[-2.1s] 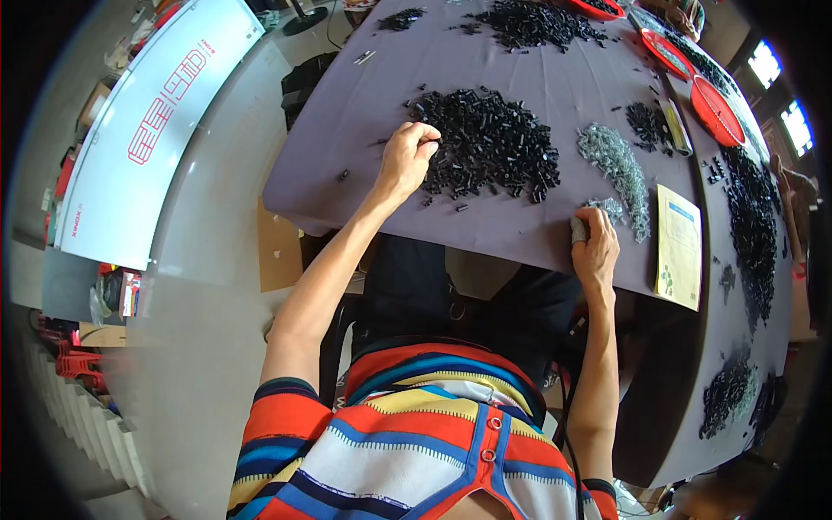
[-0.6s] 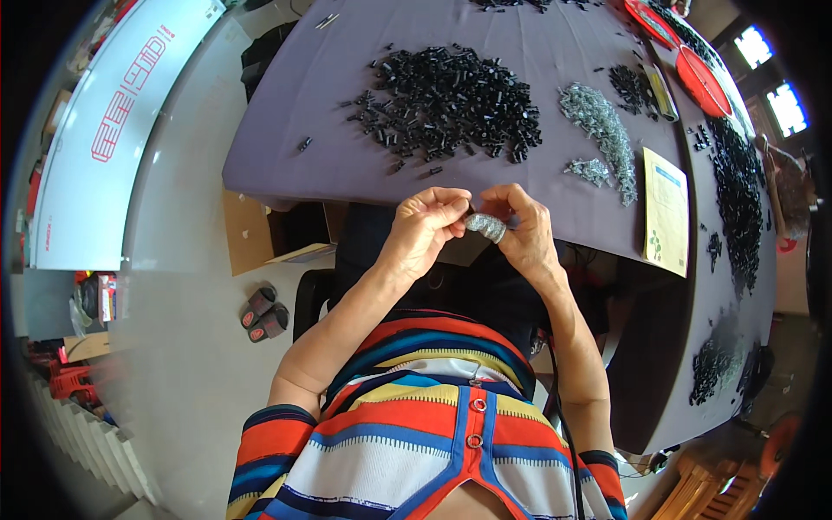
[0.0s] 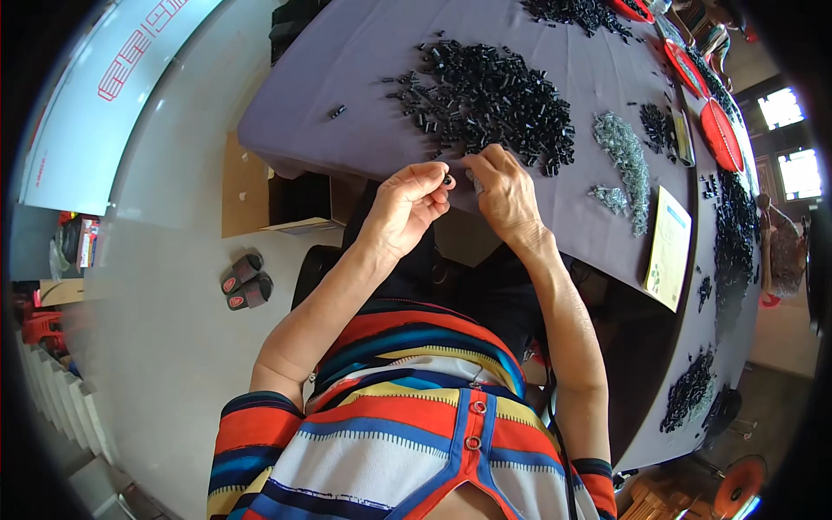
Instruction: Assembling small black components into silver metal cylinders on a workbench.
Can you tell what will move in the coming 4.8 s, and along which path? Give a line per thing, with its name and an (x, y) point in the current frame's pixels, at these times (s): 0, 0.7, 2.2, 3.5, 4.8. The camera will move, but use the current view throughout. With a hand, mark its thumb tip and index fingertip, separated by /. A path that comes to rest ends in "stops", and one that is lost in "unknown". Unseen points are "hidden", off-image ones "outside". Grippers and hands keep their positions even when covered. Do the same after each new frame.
small black cylindrical shell: (447, 179) (488, 186) (496, 202) (504, 222) hidden
small black insert: hidden (510, 196) (502, 211) (504, 227) hidden
left hand: (435, 172)/(442, 169) (478, 184)/(484, 172) (488, 199)/(494, 185) (496, 214)/(497, 190) (382, 119)/(379, 113)
right hand: (478, 179)/(468, 167) (512, 209)/(520, 195) (505, 228)/(508, 217) (489, 237)/(502, 208) (537, 214)/(543, 194)

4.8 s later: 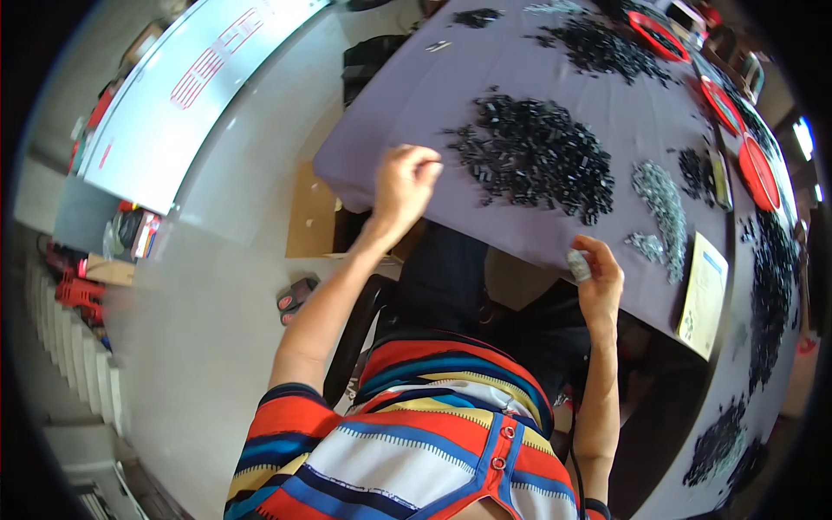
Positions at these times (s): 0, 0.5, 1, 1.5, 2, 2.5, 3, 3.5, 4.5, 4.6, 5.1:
left hand: (436, 165)/(433, 160) (403, 151)/(404, 144) (402, 152)/(406, 146) (397, 153)/(402, 147) (406, 153)/(409, 147) (407, 155)/(409, 149) (407, 155)/(410, 150) (405, 155)/(408, 149) (407, 153)/(410, 148) (407, 153)/(410, 148) (419, 139)/(424, 132)
right hand: (572, 256)/(578, 237) (619, 258)/(618, 252) (625, 246)/(619, 236) (610, 251)/(608, 238) (619, 247)/(616, 231) (618, 256)/(616, 236) (631, 244)/(627, 240) (677, 238)/(662, 255) (621, 243)/(615, 246) (619, 243)/(615, 245) (613, 248)/(611, 244)

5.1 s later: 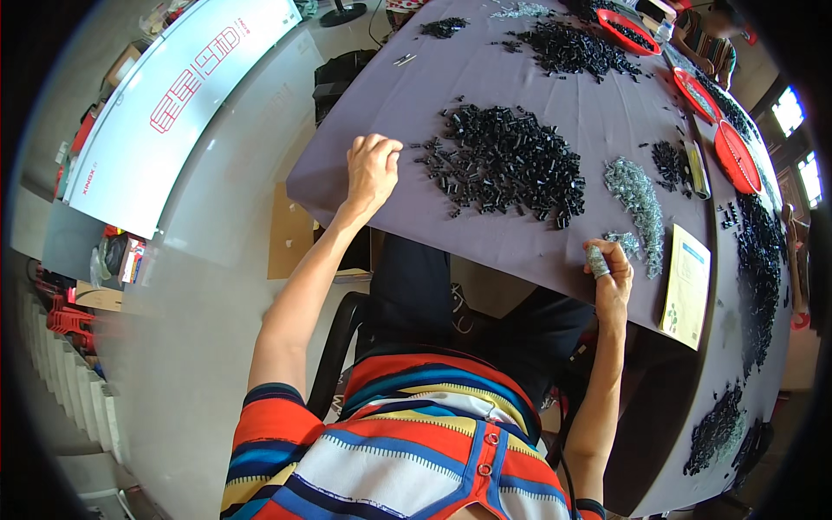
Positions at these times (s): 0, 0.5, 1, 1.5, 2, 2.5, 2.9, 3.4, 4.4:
small black cylindrical shell: hidden hidden hidden (474, 157) (521, 232) (529, 254) (470, 243) (444, 220) (475, 235)
left hand: (394, 155)/(398, 148) (436, 150)/(437, 147) (448, 137)/(448, 133) (471, 160)/(475, 153) (519, 232)/(522, 219) (522, 248)/(527, 240) (461, 235)/(466, 230) (434, 213)/(438, 210) (464, 231)/(467, 222)
right hand: (592, 251)/(590, 248) (587, 253)/(585, 251) (585, 254)/(584, 250) (578, 257)/(580, 249) (547, 271)/(546, 252) (541, 274)/(539, 260) (509, 259)/(504, 244) (484, 207)/(470, 199) (496, 258)/(501, 247)

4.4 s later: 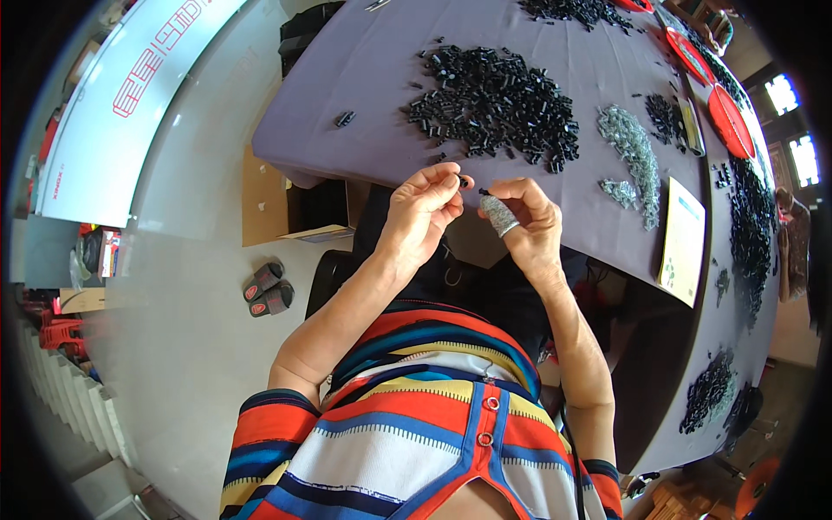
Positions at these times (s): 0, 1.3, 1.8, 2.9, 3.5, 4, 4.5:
small black cylindrical shell: (463, 181) (486, 189) (492, 196) (497, 213) (500, 215) hidden hidden
small black insert: (484, 192) (490, 198) (492, 202) (493, 218) hidden hidden hidden
left hand: (451, 177)/(454, 167) (477, 191)/(480, 177) (482, 197)/(484, 182) (484, 205)/(489, 187) (484, 208)/(489, 191) (420, 157)/(414, 150) (353, 118)/(351, 109)
right hand: (487, 206)/(493, 194) (503, 218)/(502, 206) (499, 222)/(499, 212) (482, 229)/(490, 202) (482, 232)/(490, 208) (520, 200)/(525, 178) (538, 212)/(538, 204)

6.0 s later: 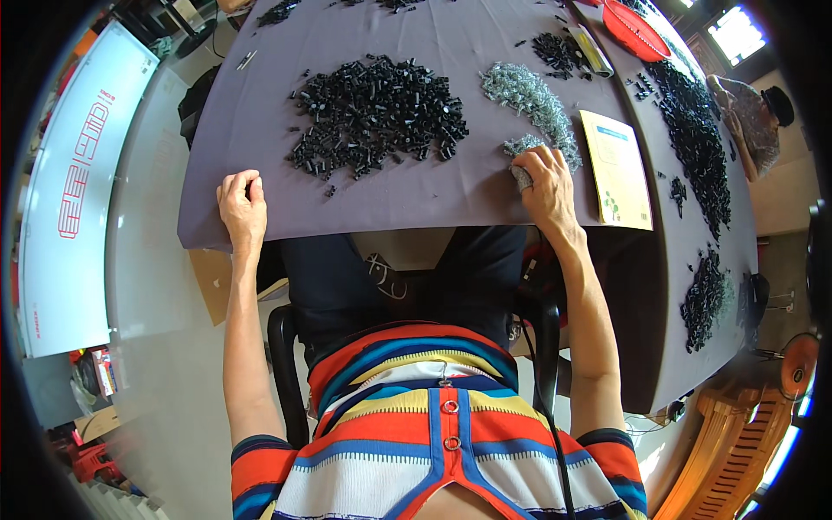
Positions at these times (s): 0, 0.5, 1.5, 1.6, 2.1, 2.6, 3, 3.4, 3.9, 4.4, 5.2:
small black cylindrical shell: hidden hidden hidden hidden hidden hidden hidden hidden hidden (316, 106) (343, 161)
right hand: (533, 179)/(518, 161) (538, 192)/(525, 171) (516, 179)/(516, 171) (516, 182)/(511, 172) (508, 189)/(507, 187) (516, 179)/(518, 175) (534, 177)/(524, 159) (491, 189)/(483, 178) (489, 180)/(484, 174) (489, 182)/(483, 176) (437, 187)/(427, 174)

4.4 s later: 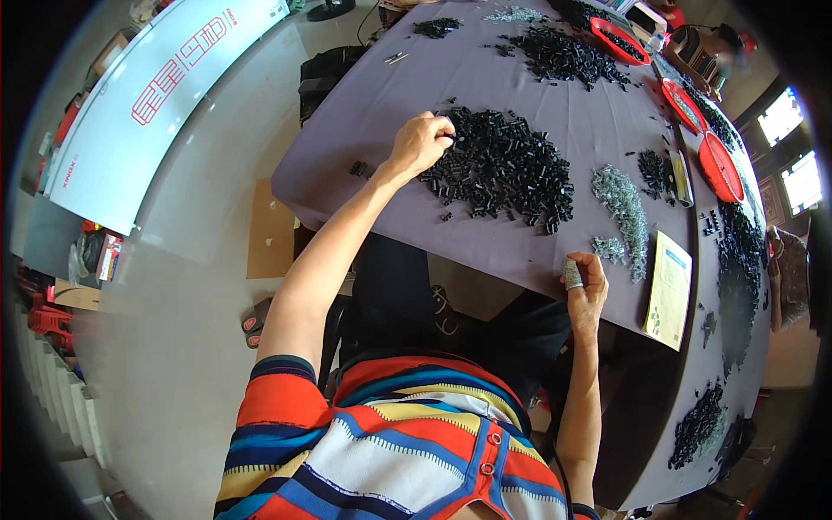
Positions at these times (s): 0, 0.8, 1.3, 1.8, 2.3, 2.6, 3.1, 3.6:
small black cylindrical shell: (451, 135) (470, 198) (491, 249) (478, 257) (440, 215) (448, 226) (495, 252) (497, 257)
left hand: (448, 141)/(447, 133) (466, 195)/(476, 188) (485, 248)/(488, 245) (473, 252)/(481, 254) (428, 209)/(439, 210) (441, 218)/(452, 221) (492, 243)/(499, 248) (492, 249)/(501, 253)
right hand: (571, 267)/(568, 260) (532, 254)/(530, 240) (509, 261)/(505, 247) (486, 265)/(485, 257) (457, 223)/(451, 216) (488, 242)/(478, 227) (506, 265)/(506, 260) (508, 268)/(508, 265)

